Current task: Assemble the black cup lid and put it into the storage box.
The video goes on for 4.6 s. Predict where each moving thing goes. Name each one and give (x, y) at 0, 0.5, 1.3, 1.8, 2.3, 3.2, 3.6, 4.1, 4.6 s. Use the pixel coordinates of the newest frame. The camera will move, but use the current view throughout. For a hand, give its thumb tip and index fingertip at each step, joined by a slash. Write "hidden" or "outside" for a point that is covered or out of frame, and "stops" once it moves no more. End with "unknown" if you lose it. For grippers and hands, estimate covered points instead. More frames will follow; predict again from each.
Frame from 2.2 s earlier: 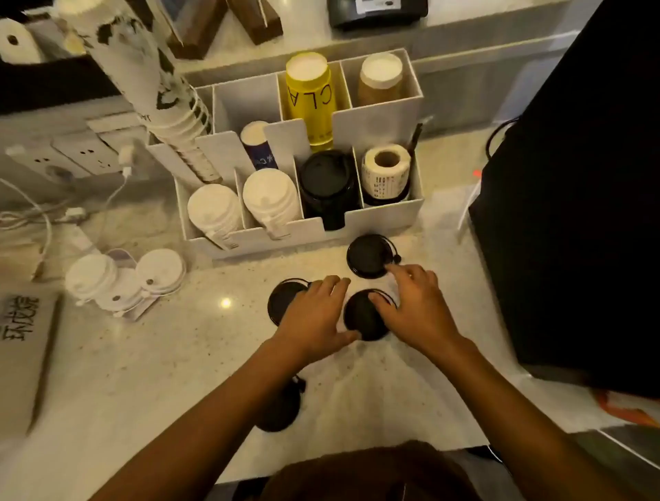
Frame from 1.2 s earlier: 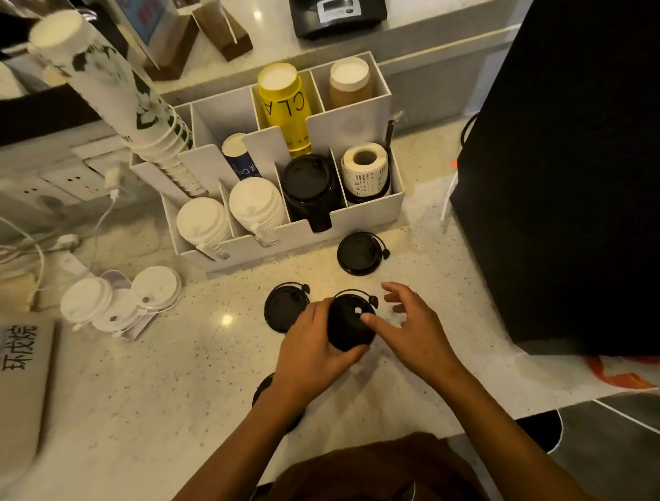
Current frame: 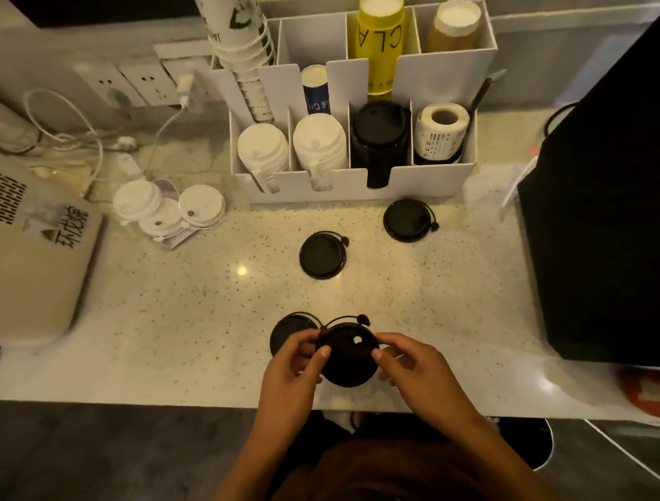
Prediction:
black cup lid: (348, 354) (319, 372) (287, 338) (285, 334) (280, 338) (271, 331) (267, 335) (245, 349) (181, 387)
left hand: (324, 349)/(324, 333) (297, 363)/(300, 347) (289, 319)/(295, 309) (291, 317)/(292, 304) (287, 318)/(284, 300) (292, 335)/(298, 304) (292, 362)/(294, 314) (293, 369)/(292, 313) (261, 370)/(251, 321)
right hand: (374, 350)/(368, 337) (339, 379)/(343, 372) (317, 348)/(323, 348) (315, 346)/(322, 350) (318, 340)/(326, 346) (300, 335)/(311, 306) (304, 335)/(335, 307) (306, 338)/(347, 315) (291, 360)/(293, 352)

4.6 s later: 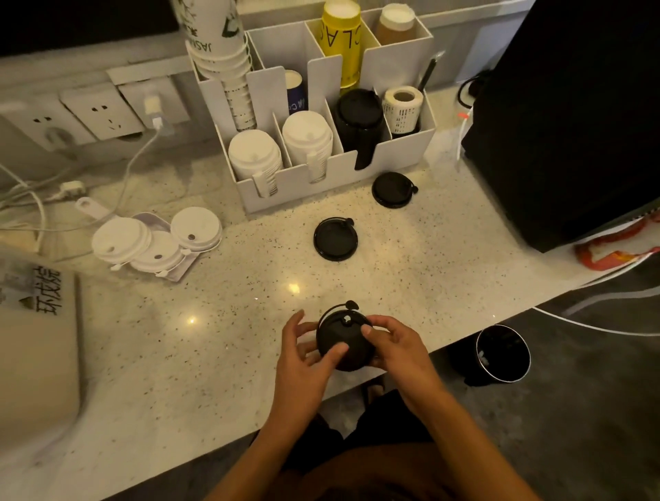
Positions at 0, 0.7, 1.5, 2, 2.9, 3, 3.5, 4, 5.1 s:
black cup lid: (345, 339) (397, 271) (374, 252) (372, 243) (372, 243) (372, 243) hidden hidden hidden
black cup lid: (335, 239) (335, 239) (335, 239) (331, 239) (379, 282) (376, 284) (362, 293) (361, 293) (356, 297)
left hand: (343, 344)/(310, 309) (350, 293)/(346, 293) (375, 314)/(334, 288) (376, 311)/(334, 286) (371, 287)/(360, 276) (366, 292)/(361, 280) (348, 295)/(342, 284) (349, 295)/(325, 286) (344, 291)/(317, 278)
right hand: (364, 326)/(360, 320) (374, 281)/(366, 275) (361, 266)/(361, 249) (321, 256)/(340, 220) (389, 304)/(377, 246) (389, 301)/(380, 248) (374, 278)/(366, 269) (372, 278)/(365, 270) (330, 244)/(330, 248)

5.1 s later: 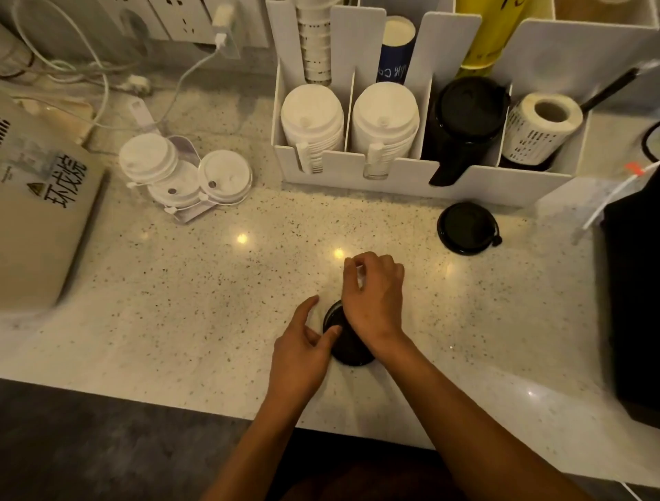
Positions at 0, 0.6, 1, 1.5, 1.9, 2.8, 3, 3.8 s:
black cup lid: (348, 335) (347, 339) (347, 330) (349, 324) (354, 324) (381, 374) (364, 378) (382, 347)
left hand: (336, 323)/(317, 291) (337, 345)/(338, 323) (345, 339)/(342, 298) (349, 346)/(338, 300) (349, 346)/(336, 302) (388, 366)/(382, 343) (367, 361)/(364, 340) (376, 354)/(360, 320)
right hand: (348, 262)/(349, 265) (344, 275)/(336, 268) (359, 314)/(356, 285) (357, 314)/(359, 283) (362, 329)/(372, 292) (404, 295)/(381, 332) (391, 302)/(369, 338) (397, 322)/(393, 315)

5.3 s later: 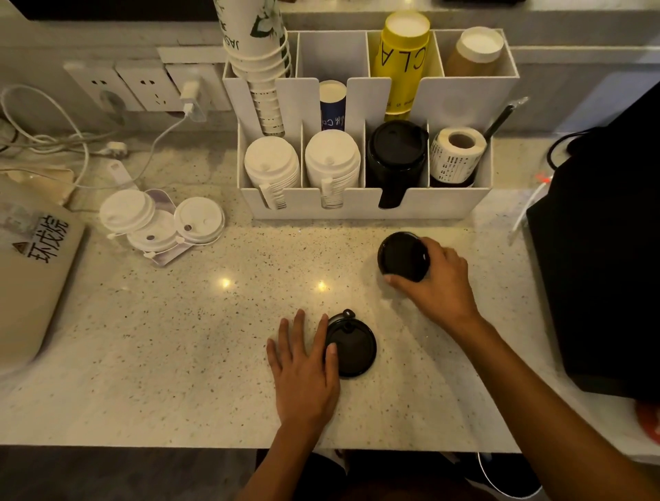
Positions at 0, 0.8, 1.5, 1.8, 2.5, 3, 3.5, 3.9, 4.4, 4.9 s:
black cup lid: (403, 257) (368, 383) (346, 352) (347, 346) (344, 342) (338, 348) (345, 359) (358, 374) (375, 372) (364, 355)
left hand: (329, 344)/(319, 314) (359, 387)/(355, 361) (326, 341)/(331, 327) (326, 334)/(314, 317) (328, 331)/(320, 314) (317, 335)/(315, 317) (325, 358)/(319, 335) (345, 376)/(345, 351) (367, 367)/(362, 355) (386, 369)/(369, 340)
right hand: (387, 277)/(420, 241) (378, 406)/(361, 350) (368, 345)/(369, 333) (364, 335)/(365, 320) (361, 330)/(364, 325) (349, 327)/(358, 320) (349, 358)/(348, 341) (362, 379)/(352, 357) (375, 374)/(365, 360) (384, 299)/(375, 339)

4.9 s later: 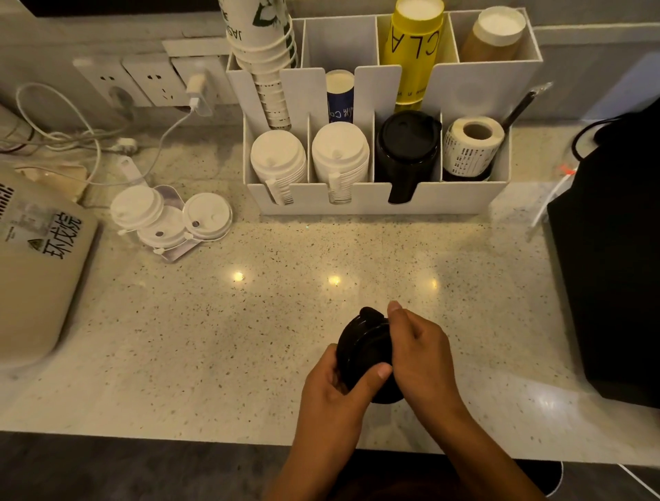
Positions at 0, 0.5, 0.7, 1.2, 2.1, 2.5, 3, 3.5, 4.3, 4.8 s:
black cup lid: (370, 357) (363, 336) (365, 344) (357, 308) (399, 248) (410, 243) (402, 238) (387, 185) (413, 133) (412, 136)
left hand: (392, 373)/(375, 342) (389, 372)/(362, 330) (375, 342)/(367, 330) (309, 266)/(351, 288) (434, 241)/(400, 212) (447, 244)/(412, 207) (439, 242)/(411, 202) (428, 201)/(389, 150) (442, 148)/(409, 89) (442, 153)/(415, 98)
right hand: (391, 300)/(383, 341) (399, 281)/(369, 306) (406, 284)/(373, 312) (394, 265)/(363, 281) (393, 262)/(405, 243) (404, 259)/(415, 234) (437, 251)/(413, 224) (444, 225)/(473, 220) (432, 231)/(476, 225) (434, 229)/(476, 225)

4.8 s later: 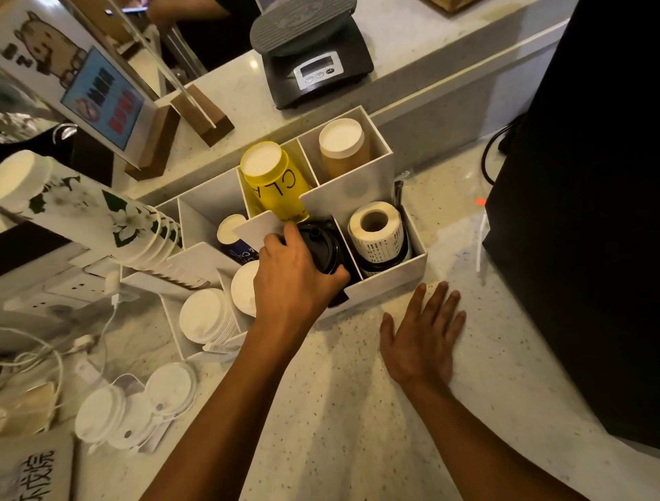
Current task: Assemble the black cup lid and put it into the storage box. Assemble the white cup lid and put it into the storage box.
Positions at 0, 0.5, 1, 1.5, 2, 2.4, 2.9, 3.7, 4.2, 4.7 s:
white cup lid: (99, 414) (99, 414) (99, 414) (99, 414) (99, 414) (99, 414) (99, 414) (99, 414) (95, 415) (51, 442)
left hand: (345, 265)/(298, 226) (350, 240)/(302, 227) (334, 230)/(302, 229) (337, 239)/(296, 222) (332, 259)/(292, 227) (321, 304)/(263, 261) outside/(192, 497) outside/(91, 497) (77, 433)/(100, 435) (33, 466)/(27, 464)
right hand: (386, 314)/(427, 288) (385, 316)/(426, 290) (386, 314)/(426, 289) (387, 316)/(427, 291) (387, 317)/(428, 290) (386, 320)/(425, 292) (309, 416)/(327, 364) (127, 472)/(144, 421) (91, 407)/(111, 392) (54, 437)/(66, 409)

